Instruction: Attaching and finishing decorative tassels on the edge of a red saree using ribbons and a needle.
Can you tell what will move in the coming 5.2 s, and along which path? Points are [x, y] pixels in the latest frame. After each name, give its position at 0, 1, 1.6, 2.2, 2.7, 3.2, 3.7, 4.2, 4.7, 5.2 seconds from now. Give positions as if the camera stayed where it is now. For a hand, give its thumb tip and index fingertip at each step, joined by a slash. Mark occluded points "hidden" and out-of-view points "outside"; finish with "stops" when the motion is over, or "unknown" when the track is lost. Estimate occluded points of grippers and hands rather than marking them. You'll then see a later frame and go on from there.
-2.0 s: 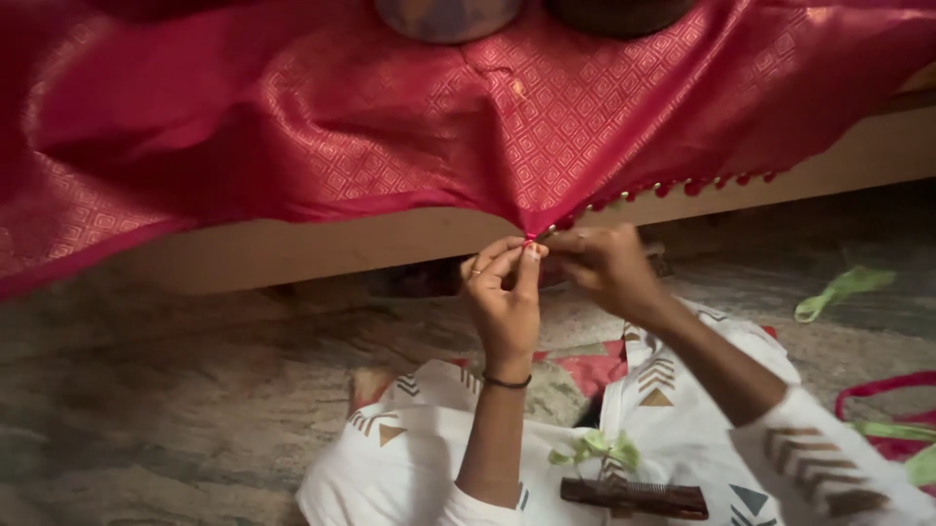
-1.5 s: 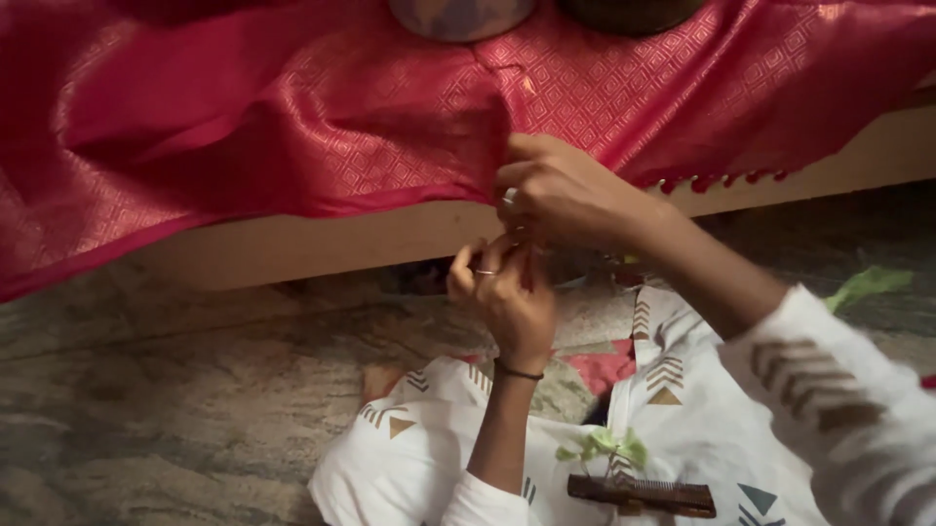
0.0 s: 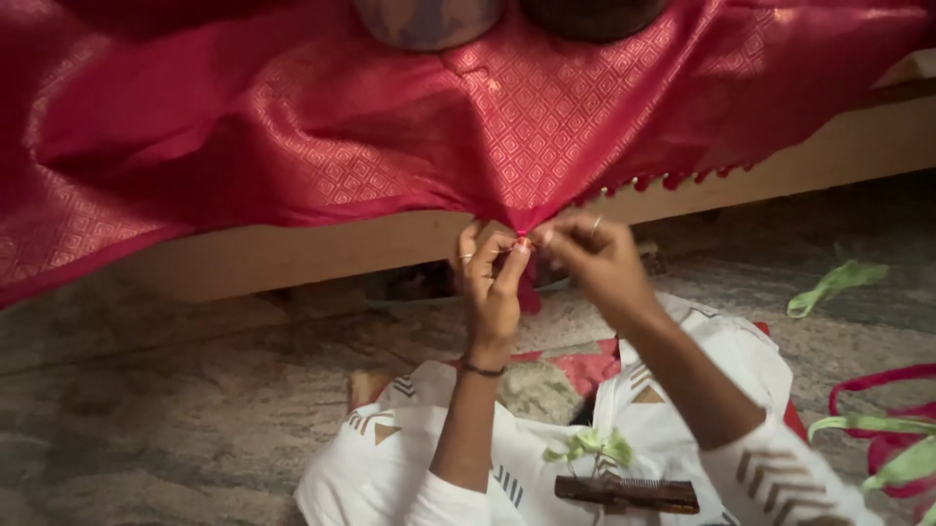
red saree with gold pattern: [453, 120] [458, 116] [463, 112] [460, 114] [452, 114] [457, 115] [461, 121] [461, 138] [471, 114] [469, 112]
black-handled scissors: hidden hidden hidden hidden hidden hidden hidden hidden outside [697, 477]
pink thread bundle with needle: [528, 289] [527, 277] [538, 264] [533, 266] [538, 266] [539, 260] [548, 276] [547, 273] [545, 267] [551, 262]
left hand: [523, 244]/[521, 250] [522, 224]/[523, 224] [530, 225]/[524, 219] [515, 216]/[511, 224] [529, 222]/[526, 219] [529, 227]/[524, 228] [510, 217]/[516, 229] [526, 215]/[527, 245] [548, 227]/[526, 209] [513, 231]/[512, 235]
right hand: [543, 236]/[536, 233] [540, 245]/[539, 240] [542, 230]/[539, 220] [551, 238]/[553, 238] [548, 221]/[549, 203] [553, 228]/[551, 220] [575, 218]/[577, 213] [558, 214]/[559, 216] outside/[719, 522] [734, 514]/[714, 500]

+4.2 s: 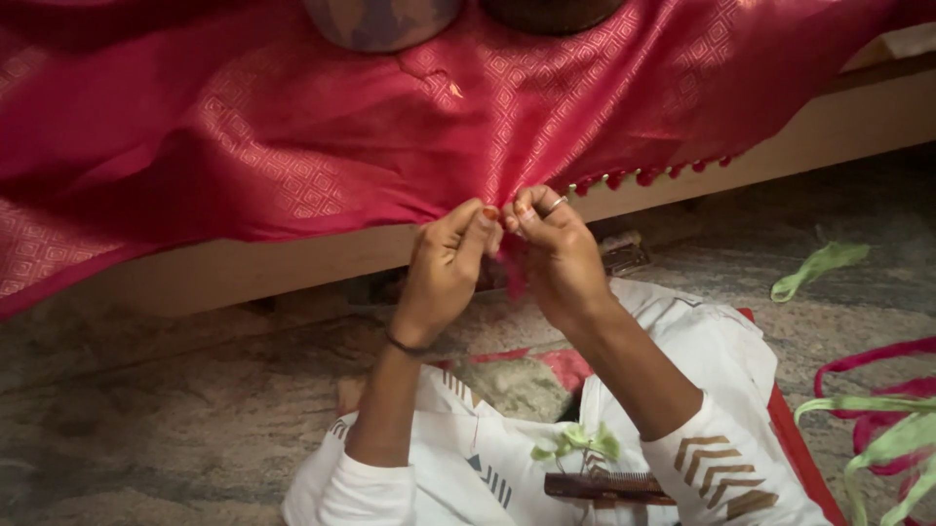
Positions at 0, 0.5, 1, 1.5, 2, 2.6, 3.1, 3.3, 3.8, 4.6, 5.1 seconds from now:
red saree with gold pattern: [414, 130] [432, 105] [435, 103] [424, 113] [416, 115] [421, 118] [426, 114] [422, 111] [421, 119] stops
black-handled scissors: hidden outside [684, 464] [632, 337] [627, 336] [667, 296] [641, 250] [628, 248] [630, 259] outside outside
pink thread bundle with needle: [513, 266] [525, 260] [536, 254] [520, 266] [526, 272] [522, 269] [510, 282] [510, 279] [506, 293] [512, 300] [677, 357]
left hand: [486, 207]/[491, 238] [515, 218]/[492, 201] [482, 224]/[482, 227] [472, 231]/[478, 232] [473, 223]/[475, 221] [495, 217]/[513, 224] [494, 242]/[511, 245] [492, 243]/[506, 249] [492, 242]/[505, 246] [492, 269]/[509, 270] [441, 255]/[441, 258]
right hand: [522, 204]/[524, 207] [707, 515]/[707, 506] [717, 499]/[698, 486] [665, 381]/[667, 396] [652, 378]/[663, 392] [689, 352]/[714, 355] [673, 323]/[695, 284] [658, 314]/[677, 270] [659, 322]/[690, 287] [591, 415]/[587, 369] [713, 398]/[710, 388]

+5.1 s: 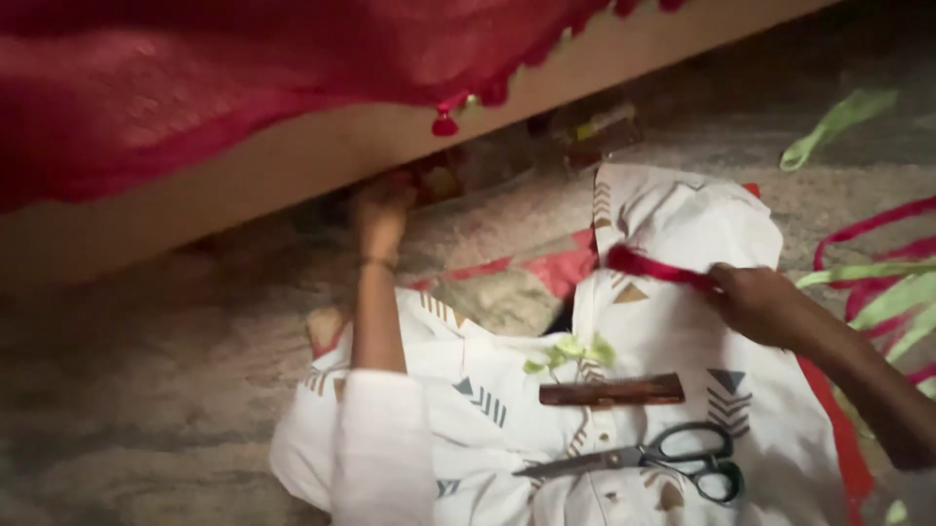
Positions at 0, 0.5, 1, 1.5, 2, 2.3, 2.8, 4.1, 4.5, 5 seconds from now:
red saree with gold pattern: [358, 37] [358, 37] [358, 37] [358, 37] [358, 37] [358, 37] outside outside outside outside
pink thread bundle with needle: [661, 269] [644, 299] stops
small light green tassel with needle: [553, 357] [553, 357] [525, 318] [489, 270] [483, 262] [463, 249] [470, 246] [442, 231] [426, 217] [402, 197]
left hand: [403, 180]/[404, 183] [446, 140]/[433, 146] [440, 167]/[421, 131] [479, 258]/[497, 255] [469, 252]/[474, 259] [447, 236]/[468, 244] [434, 140]/[437, 128] [394, 132]/[404, 131] [409, 134]/[419, 135] [405, 134]/[411, 144]
right hand: [703, 305]/[699, 295] [592, 384]/[586, 375] [552, 367]/[550, 359] [509, 235]/[504, 236] [501, 220]/[499, 219] [494, 212]/[494, 212] [510, 201]/[509, 199] [467, 182]/[457, 172] [451, 165]/[443, 143] [431, 158]/[429, 145]

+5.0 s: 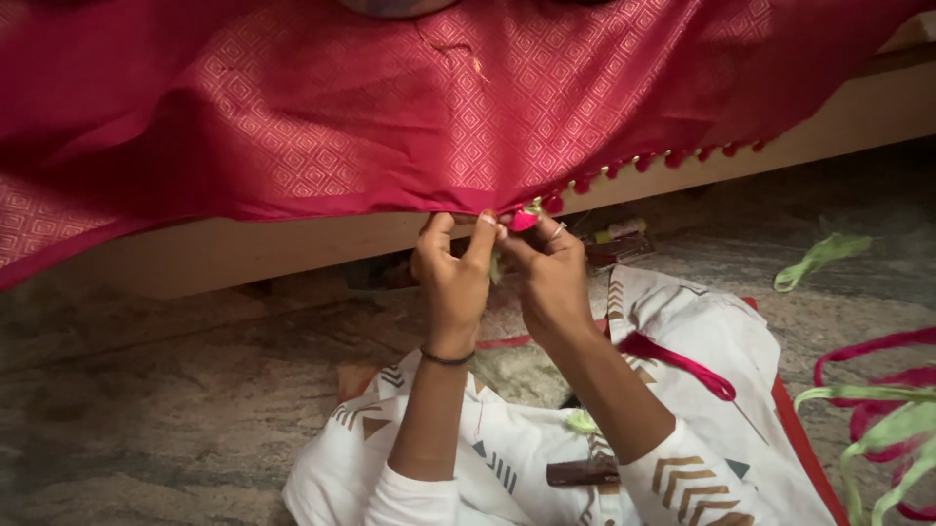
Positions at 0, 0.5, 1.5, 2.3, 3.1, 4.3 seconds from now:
red saree with gold pattern: [433, 108] [418, 105] [397, 114] [404, 114] [444, 132] [443, 141]
small light green tassel with needle: [496, 267] hidden hidden [495, 257] [519, 250] [521, 253]
left hand: [490, 214]/[492, 222] [481, 189]/[492, 228] [517, 216]/[522, 201] [499, 214]/[523, 185] [497, 216]/[515, 200] [541, 344]/[545, 339]
right hand: [502, 235]/[503, 224] [520, 212]/[511, 209] [538, 179]/[529, 179] [556, 162]/[550, 157] [590, 227]/[593, 220] [586, 395]/[585, 393]

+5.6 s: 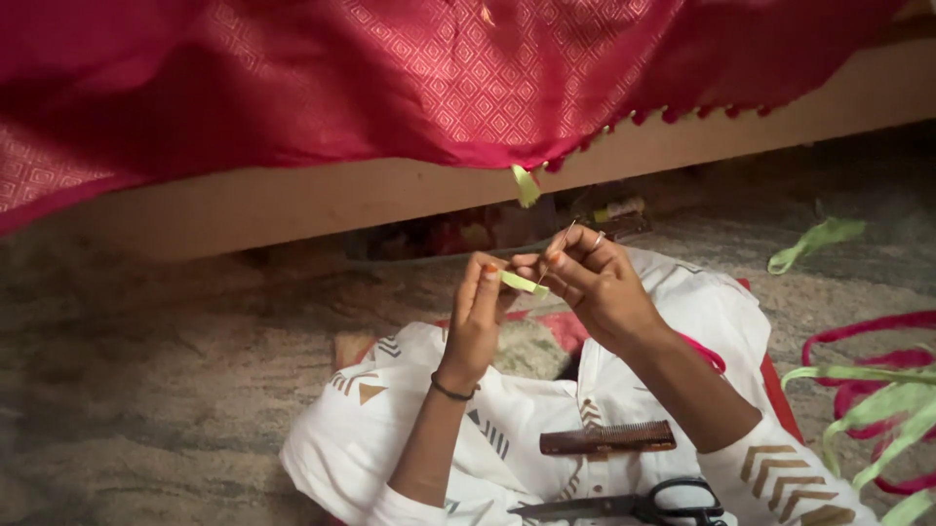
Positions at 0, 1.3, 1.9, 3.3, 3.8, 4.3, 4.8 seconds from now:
small light green tassel with needle: [525, 186] [525, 186] [500, 198] [492, 190] [500, 188] [511, 186] [506, 196]
small light green tassel with needle: [524, 283] hidden hidden hidden hidden [537, 181] [517, 214]
left hand: [490, 269]/[507, 279] [497, 186]/[504, 176] [495, 169]/[482, 189] [494, 207]/[494, 197] [503, 211]/[506, 205] [515, 201]/[517, 188] [510, 206]/[509, 196]
right hand: [556, 254]/[555, 256] [559, 269]/[559, 269] [566, 230]/[567, 231] [518, 212]/[507, 198] [530, 174]/[528, 166] [545, 118]/[541, 112] [555, 223]/[552, 214]

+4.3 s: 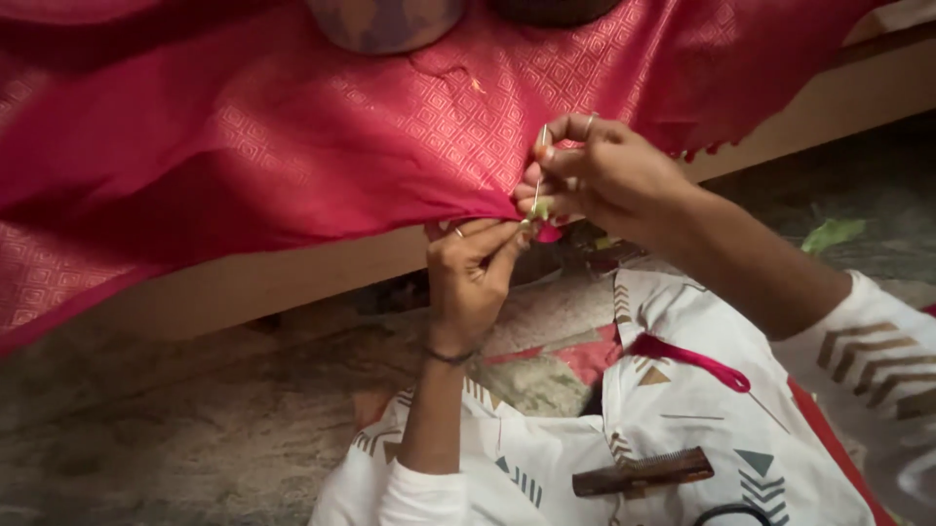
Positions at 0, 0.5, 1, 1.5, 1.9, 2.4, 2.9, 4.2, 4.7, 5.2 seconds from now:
brown comb: [642, 473] [642, 473] [642, 473] [642, 473] [642, 473] [642, 473] [642, 473] [530, 236] [534, 228] [586, 248]
small light green tassel with needle: [525, 224] [520, 231] [490, 244] [503, 246] [507, 227] [503, 233] [500, 239] [493, 247] [500, 248] [498, 241]
small light green tassel with needle: [543, 210] [527, 242] [506, 248] [509, 252] [507, 249] [506, 246] [504, 243] [500, 250] [507, 252] [503, 244]
left hand: [522, 229]/[523, 217] [516, 233]/[513, 223] [491, 243]/[506, 235] [495, 241]/[502, 227] [491, 221]/[498, 226] [506, 237]/[501, 232] [496, 220]/[509, 232] [485, 212]/[495, 216] [488, 215]/[497, 218] [493, 217]/[502, 226]
right hand: [542, 148]/[538, 143] [564, 247]/[560, 238] [568, 462]/[569, 452] [499, 211]/[491, 219] [507, 243]/[495, 243] [501, 215]/[490, 218] [506, 270]/[497, 263] [566, 248]/[534, 216] [573, 251]/[543, 223] [562, 229]/[548, 227]

